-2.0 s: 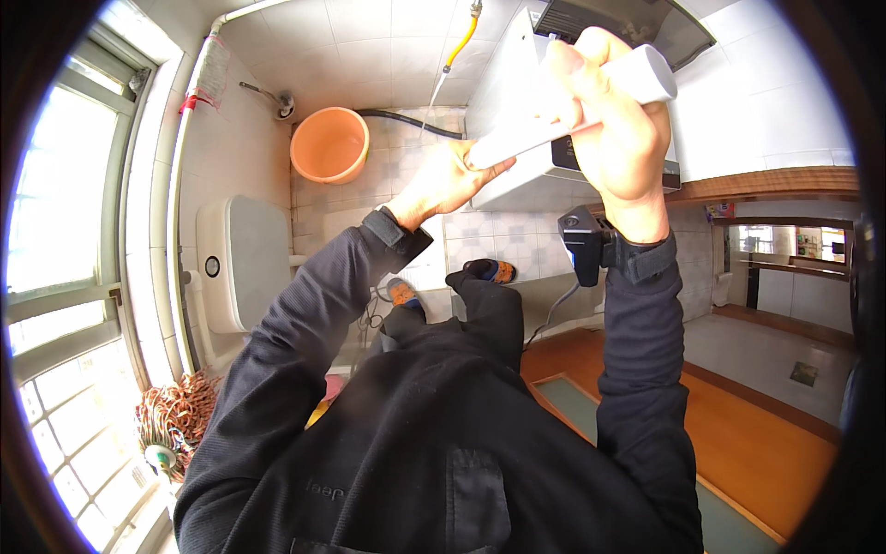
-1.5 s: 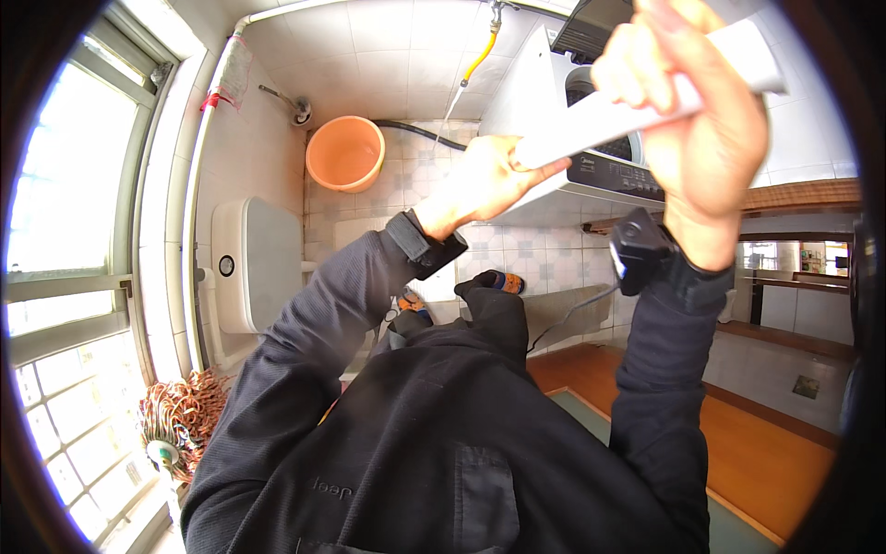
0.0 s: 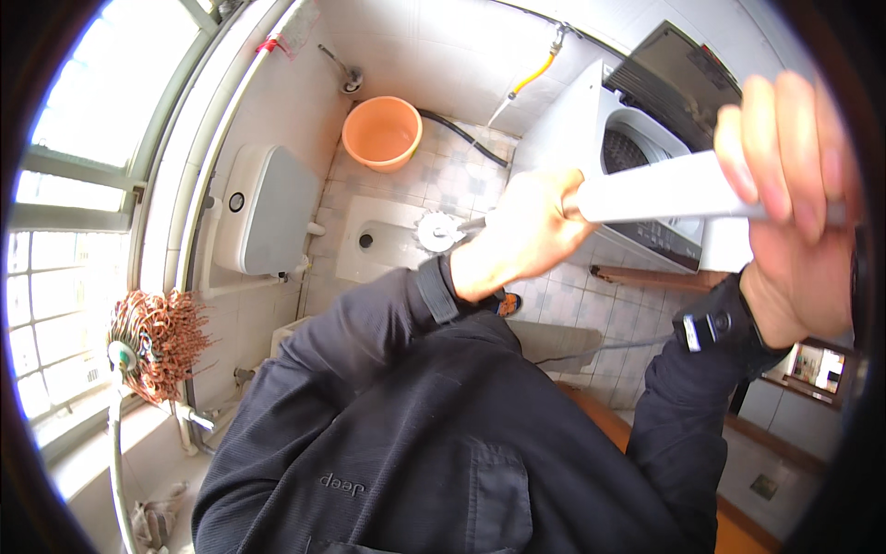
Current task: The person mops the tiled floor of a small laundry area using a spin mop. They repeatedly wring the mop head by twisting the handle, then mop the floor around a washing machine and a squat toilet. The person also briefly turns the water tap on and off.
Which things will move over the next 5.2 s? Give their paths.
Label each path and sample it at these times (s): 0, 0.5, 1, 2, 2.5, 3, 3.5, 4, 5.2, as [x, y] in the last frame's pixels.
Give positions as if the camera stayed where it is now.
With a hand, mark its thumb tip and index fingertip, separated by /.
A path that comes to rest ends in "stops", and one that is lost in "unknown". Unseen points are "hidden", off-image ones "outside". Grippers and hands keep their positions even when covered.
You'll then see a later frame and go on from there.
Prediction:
spin mop with white grip and round white head: [579, 202] [490, 198] [487, 150] [559, 83] [625, 53] [614, 55] [603, 53] [551, 70] [524, 81]
left hand: [596, 209]/[582, 197] [510, 207]/[505, 204] [519, 160]/[500, 162] [570, 75]/[560, 79] [624, 77]/[599, 75] [619, 75]/[600, 68] [609, 67]/[591, 66] [556, 81]/[548, 74] [515, 79]/[498, 73]
right hand: [835, 204]/[819, 214] [525, 126]/[553, 139] [585, 20]/[612, 72] [570, 16]/[578, 36] outside/[678, 1] outside/[660, 3] outside [559, 11]/[565, 32] [527, 28]/[532, 39]

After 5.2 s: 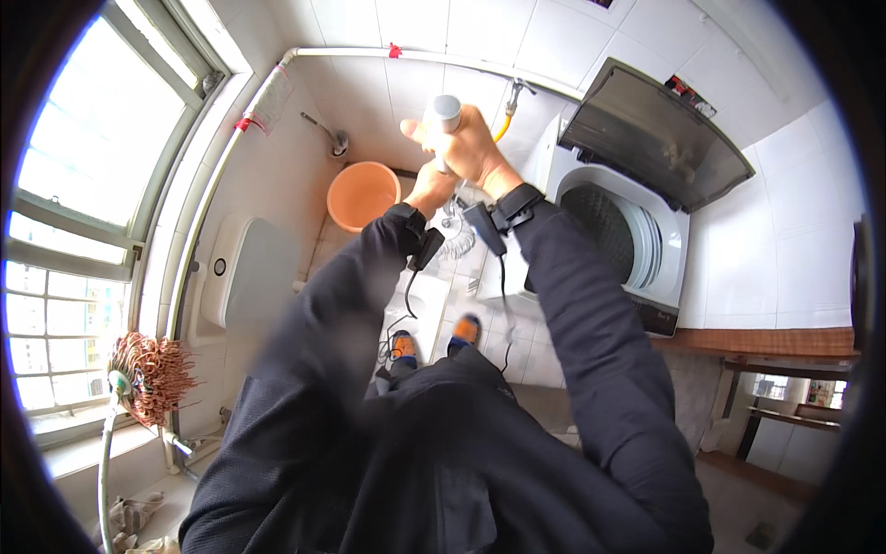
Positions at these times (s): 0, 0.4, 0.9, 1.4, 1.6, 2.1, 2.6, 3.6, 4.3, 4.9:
spin mop with white grip and round white head: [443, 162] [483, 118] [454, 157] [479, 141] [511, 83] [494, 125] [463, 123] [511, 98] [479, 94] [496, 104]
left hand: [452, 154]/[435, 148] [518, 119]/[508, 125] [475, 156]/[470, 152] [540, 119]/[515, 127] [559, 94]/[536, 93] [547, 115]/[520, 112] [484, 124]/[479, 121] [538, 121]/[533, 112] [506, 96]/[497, 104] [523, 125]/[501, 122]
right hand: [407, 117]/[422, 125] outside [420, 110]/[435, 125] outside outside outside [430, 52]/[446, 69] outside/[512, 2] outside outside

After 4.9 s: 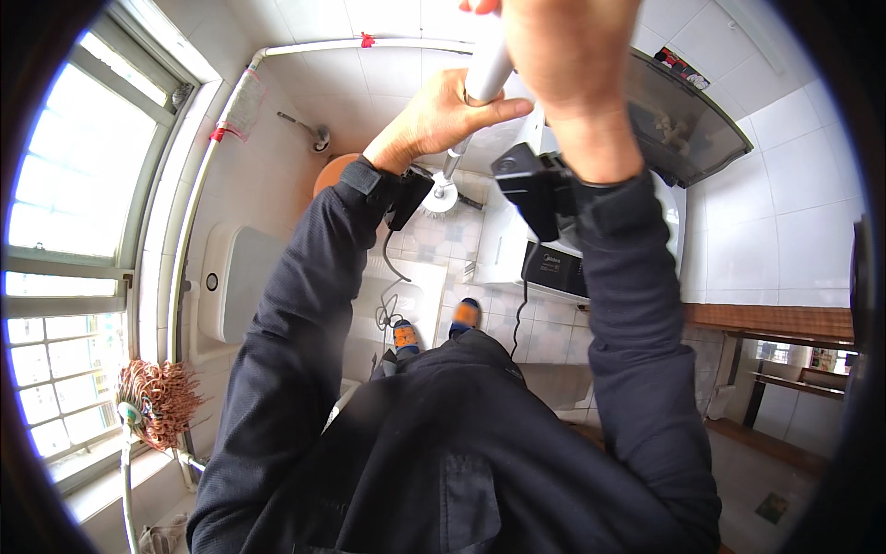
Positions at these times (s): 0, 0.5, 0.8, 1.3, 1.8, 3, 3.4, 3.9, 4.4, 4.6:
spin mop with white grip and round white head: [478, 97] [441, 122] [478, 91] [488, 88] [420, 138] [471, 321] [477, 331] [486, 309] [489, 300] [487, 295]
left hand: [508, 114]/[485, 111] [469, 128]/[466, 132] [521, 99]/[507, 110] [526, 103]/[484, 116] [445, 137]/[434, 140] [482, 302]/[478, 312] [487, 312]/[483, 320] [498, 285]/[495, 295] [504, 273]/[499, 282] [506, 267]/[500, 275]
right hand: outside [393, 59]/[414, 74] outside outside [408, 120]/[404, 106] [507, 490]/[523, 453] [501, 524]/[527, 477] [532, 530]/[546, 487] [565, 543]/[584, 497] [574, 547]/[594, 500]

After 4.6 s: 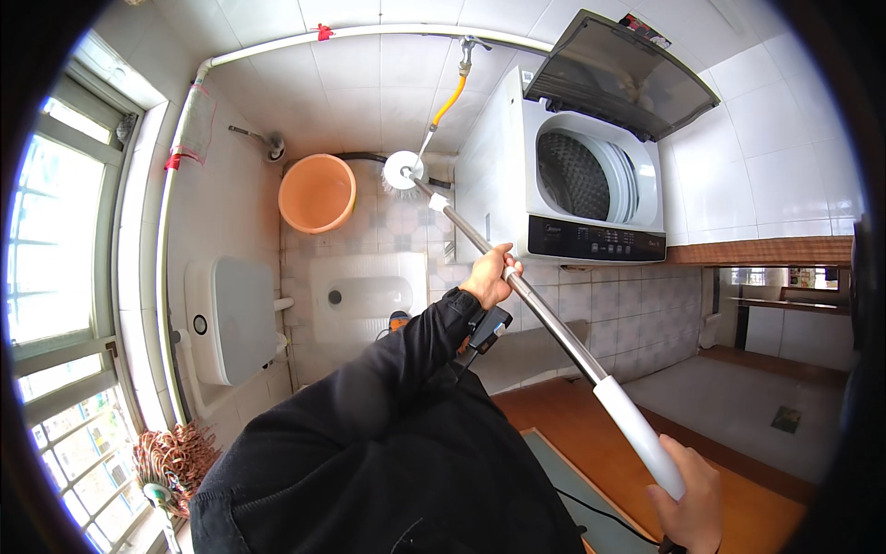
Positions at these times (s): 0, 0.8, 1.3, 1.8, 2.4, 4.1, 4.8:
spin mop with white grip and round white head: [512, 277] [514, 272] [525, 289] [526, 295] [540, 304] [556, 313] [551, 304]
left hand: [509, 244]/[505, 253] [508, 226]/[503, 239] [521, 244]/[513, 257] [511, 244]/[508, 256] [523, 260]/[520, 271] [543, 293]/[544, 294] [542, 281]/[539, 286]
right hand: [658, 483]/[665, 438] [694, 479]/[690, 449] [703, 484]/[694, 464] [698, 485]/[683, 469] [710, 478]/[700, 463] [687, 476]/[689, 474] [671, 487]/[675, 468]

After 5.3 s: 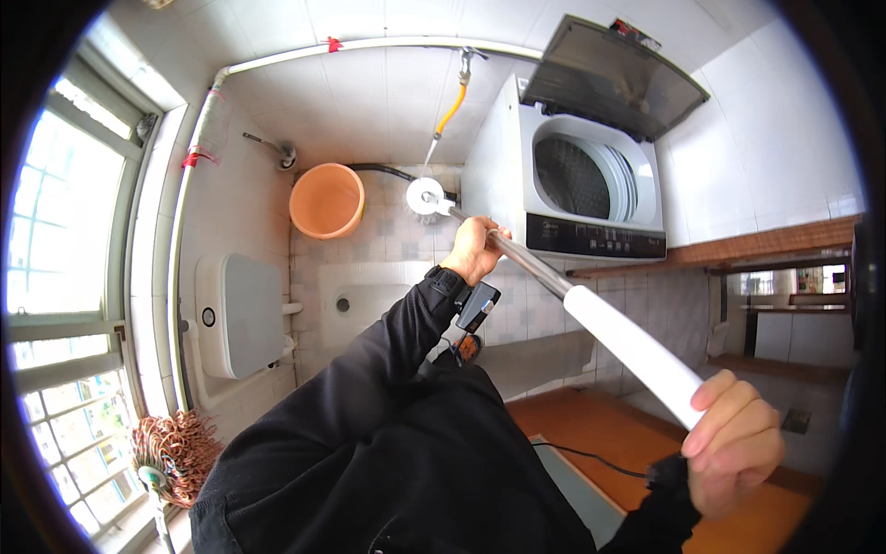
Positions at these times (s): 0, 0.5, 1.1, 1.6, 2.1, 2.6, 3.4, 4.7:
spin mop with white grip and round white head: [515, 252] [434, 156] [375, 94] [351, 120] [356, 141] [344, 164] [480, 309] [491, 318]
left hand: [492, 225]/[493, 225] [430, 161]/[427, 168] [400, 105]/[398, 111] [395, 104]/[395, 111] [399, 121]/[400, 128] [376, 153]/[376, 162] [446, 270]/[470, 286] [430, 303]/[432, 306]
right hand: [706, 470]/[710, 467] [649, 65]/[554, 23] [477, 75]/[480, 66] [465, 83]/[479, 66] [456, 82]/[462, 72] [450, 73]/[448, 70] [804, 433]/[779, 403] [736, 310]/[725, 305]

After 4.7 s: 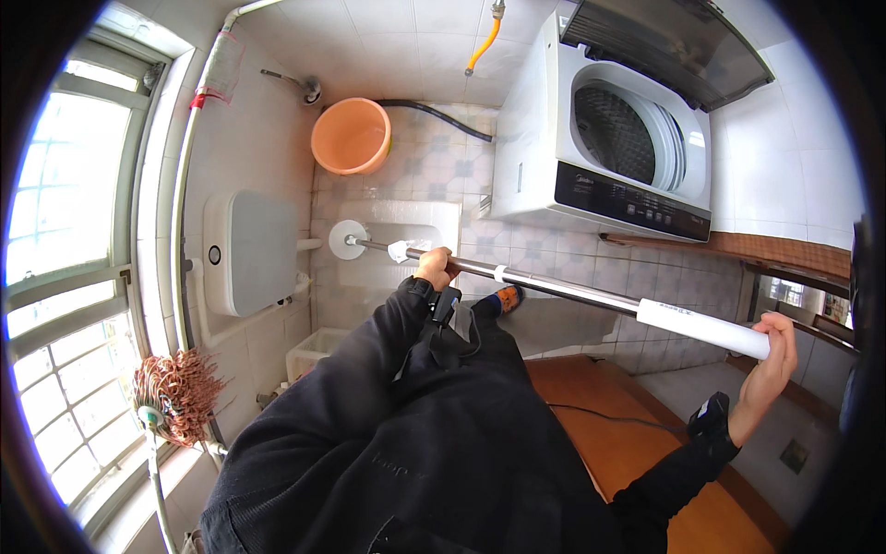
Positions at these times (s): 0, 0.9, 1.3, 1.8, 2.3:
spin mop with white grip and round white head: [505, 276] [498, 293] [495, 295] [494, 293] [548, 272]
left hand: [447, 249]/[449, 253] [444, 263]/[446, 267] [442, 262]/[440, 270] [439, 266]/[440, 272] [410, 270]/[415, 265]
right hand: [776, 330]/[765, 320] [771, 351]/[764, 332] [768, 352]/[762, 334] [757, 339]/[750, 323] [742, 283]/[731, 277]

